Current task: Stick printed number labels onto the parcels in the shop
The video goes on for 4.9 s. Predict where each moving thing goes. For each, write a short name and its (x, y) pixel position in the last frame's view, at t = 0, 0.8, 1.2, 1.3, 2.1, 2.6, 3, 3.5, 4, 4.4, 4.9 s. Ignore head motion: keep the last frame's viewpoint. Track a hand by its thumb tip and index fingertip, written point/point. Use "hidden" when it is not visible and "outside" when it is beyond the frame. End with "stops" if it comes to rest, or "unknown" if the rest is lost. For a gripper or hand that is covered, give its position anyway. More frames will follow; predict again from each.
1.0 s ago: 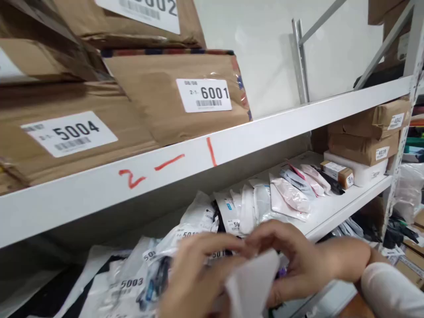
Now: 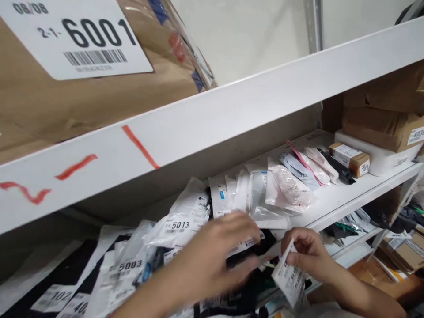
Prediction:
strip of printed number labels: (290, 278) (276, 274) (263, 270) (260, 264) (254, 262) (260, 275) (280, 251) (279, 243) (269, 246) (272, 247) (287, 263)
left hand: (250, 247)/(258, 243) (256, 202)/(255, 209) (233, 223)/(249, 221) (235, 223)/(245, 230) (247, 220)/(242, 227) (248, 217)/(250, 214) (249, 213)/(260, 210) (250, 215)/(262, 217) (268, 214)/(265, 215) (268, 202)/(263, 210) (268, 205)/(268, 200)
right hand: (283, 266)/(284, 259) (268, 257)/(269, 261) (256, 254)/(261, 259) (255, 241)/(259, 252) (240, 226)/(255, 241) (252, 253)/(272, 263) (279, 227)/(287, 233) (277, 221)/(285, 230) (266, 217)/(268, 226) (268, 210)/(272, 221) (281, 238)/(291, 246)

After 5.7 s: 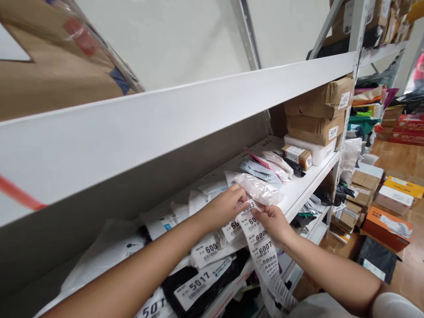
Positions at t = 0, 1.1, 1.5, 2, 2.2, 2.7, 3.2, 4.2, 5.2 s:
strip of printed number labels: (264, 254) (290, 232) (287, 229) (301, 220) (306, 216) (318, 208) (311, 199) (296, 209) (307, 213)
blue-grey plastic mailer: (258, 172) (258, 172) (258, 172) (258, 172) (258, 172) (258, 172) (249, 167) (246, 168) (259, 177)
pale pink glossy bag: (258, 189) (258, 189) (253, 182) (261, 185) (265, 186) (273, 189) stops
left hand: (248, 202)/(244, 206) (260, 199)/(263, 209) (264, 194)/(259, 200) unknown
right hand: (251, 209)/(253, 221) (277, 202)/(271, 206) (273, 194)/(276, 208) unknown

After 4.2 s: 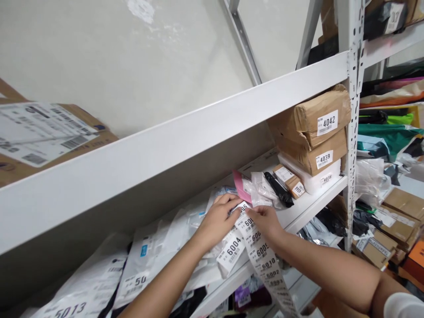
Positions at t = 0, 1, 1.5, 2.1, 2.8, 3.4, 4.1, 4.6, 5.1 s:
strip of printed number labels: (265, 261) (269, 278) (271, 289) (254, 280) (267, 271) (267, 253) (260, 239) (267, 249) (269, 238)
blue-grey plastic mailer: (225, 196) (240, 206) (247, 210) (248, 215) (250, 214) (252, 216) hidden hidden hidden

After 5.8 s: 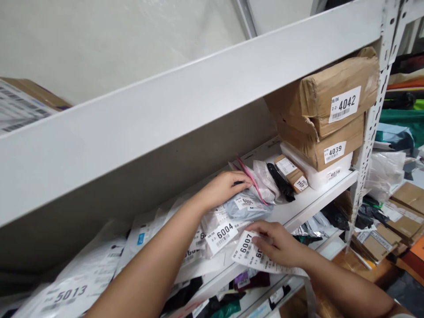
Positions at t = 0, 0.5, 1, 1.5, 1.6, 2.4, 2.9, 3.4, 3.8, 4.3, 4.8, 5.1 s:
strip of printed number labels: (265, 258) (269, 258) (268, 252) (264, 246) (264, 247) (265, 246) (267, 239) (281, 243) (281, 245) (269, 244) (272, 247) (274, 244)
bright pink mailer: (252, 179) (252, 179) (252, 179) (252, 179) (252, 179) (250, 172) (246, 175) (249, 179) (249, 179) (246, 180) (243, 181) (241, 182)
left hand: (252, 185)/(254, 189) (253, 180)/(257, 184) (249, 185)/(250, 189) (241, 188)/(238, 187) (240, 190)/(235, 190) (238, 209)/(240, 205) (241, 191)/(240, 187) (245, 189)/(246, 187) (244, 196)/(242, 198) (236, 197)/(238, 187) (232, 201)/(241, 202) (229, 207)/(240, 204)
right hand: (252, 240)/(244, 235) (257, 241)/(249, 234) (257, 236)/(250, 223) (246, 229)/(244, 202) (245, 229)/(243, 201) (247, 232)/(249, 199) (252, 226)/(251, 202) (263, 211)/(259, 202) (263, 212)/(257, 198) (256, 223)/(253, 193) (257, 222)/(248, 208) (257, 224)/(258, 214)

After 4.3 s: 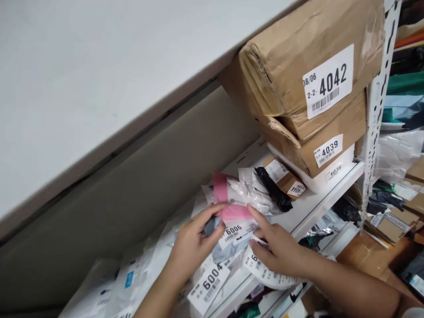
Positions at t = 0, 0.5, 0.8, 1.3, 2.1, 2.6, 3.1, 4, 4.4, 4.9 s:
strip of printed number labels: (268, 272) (272, 274) (274, 271) (275, 270) (293, 274) (290, 269) (305, 278) (276, 293) (263, 298) (267, 288)
flat white envelope: hidden hidden (195, 199) (195, 199) (188, 237) (70, 247) hidden hidden hidden hidden
bright pink mailer: (229, 200) (226, 201) (223, 203) (224, 204) (223, 207) (223, 215) (226, 214) (208, 222) (198, 229) (198, 229)
blue-grey plastic mailer: (231, 240) (233, 243) (235, 246) (234, 244) (219, 259) stops
left hand: (221, 221)/(224, 206) (216, 228)/(228, 225) (214, 236)/(227, 230) (212, 237)/(224, 231) (169, 233)/(185, 226) unknown
right hand: (250, 247)/(244, 209) (251, 245)/(240, 228) (252, 246)/(252, 234) (252, 245)/(255, 235) (247, 249)/(242, 220) (248, 246)/(240, 220) (250, 248)/(245, 214) (235, 268)/(234, 239) (220, 220)/(240, 226) (221, 222)/(236, 230)

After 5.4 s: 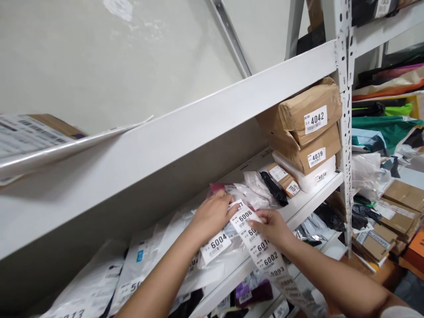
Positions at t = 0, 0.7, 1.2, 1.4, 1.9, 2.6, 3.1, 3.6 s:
strip of printed number labels: (266, 254) (279, 239) (275, 239) (281, 237) (291, 238) (280, 238) (280, 240) (290, 250)
small white plastic bag: (244, 194) (249, 189) (249, 191) (251, 194) (253, 199) hidden hidden hidden
left hand: (236, 205)/(232, 204) (250, 193)/(259, 201) (257, 198)/(252, 202) (257, 199)/(254, 204) (253, 196)/(254, 179) (257, 193)/(251, 197) (257, 194)/(252, 199) (255, 197)/(252, 199)
right hand: (244, 221)/(255, 226) (258, 206)/(260, 206) (252, 204)/(263, 212) (259, 197)/(264, 211) (272, 224)/(279, 222) (257, 196)/(265, 206) (259, 201)/(264, 207) (267, 208)/(283, 222)

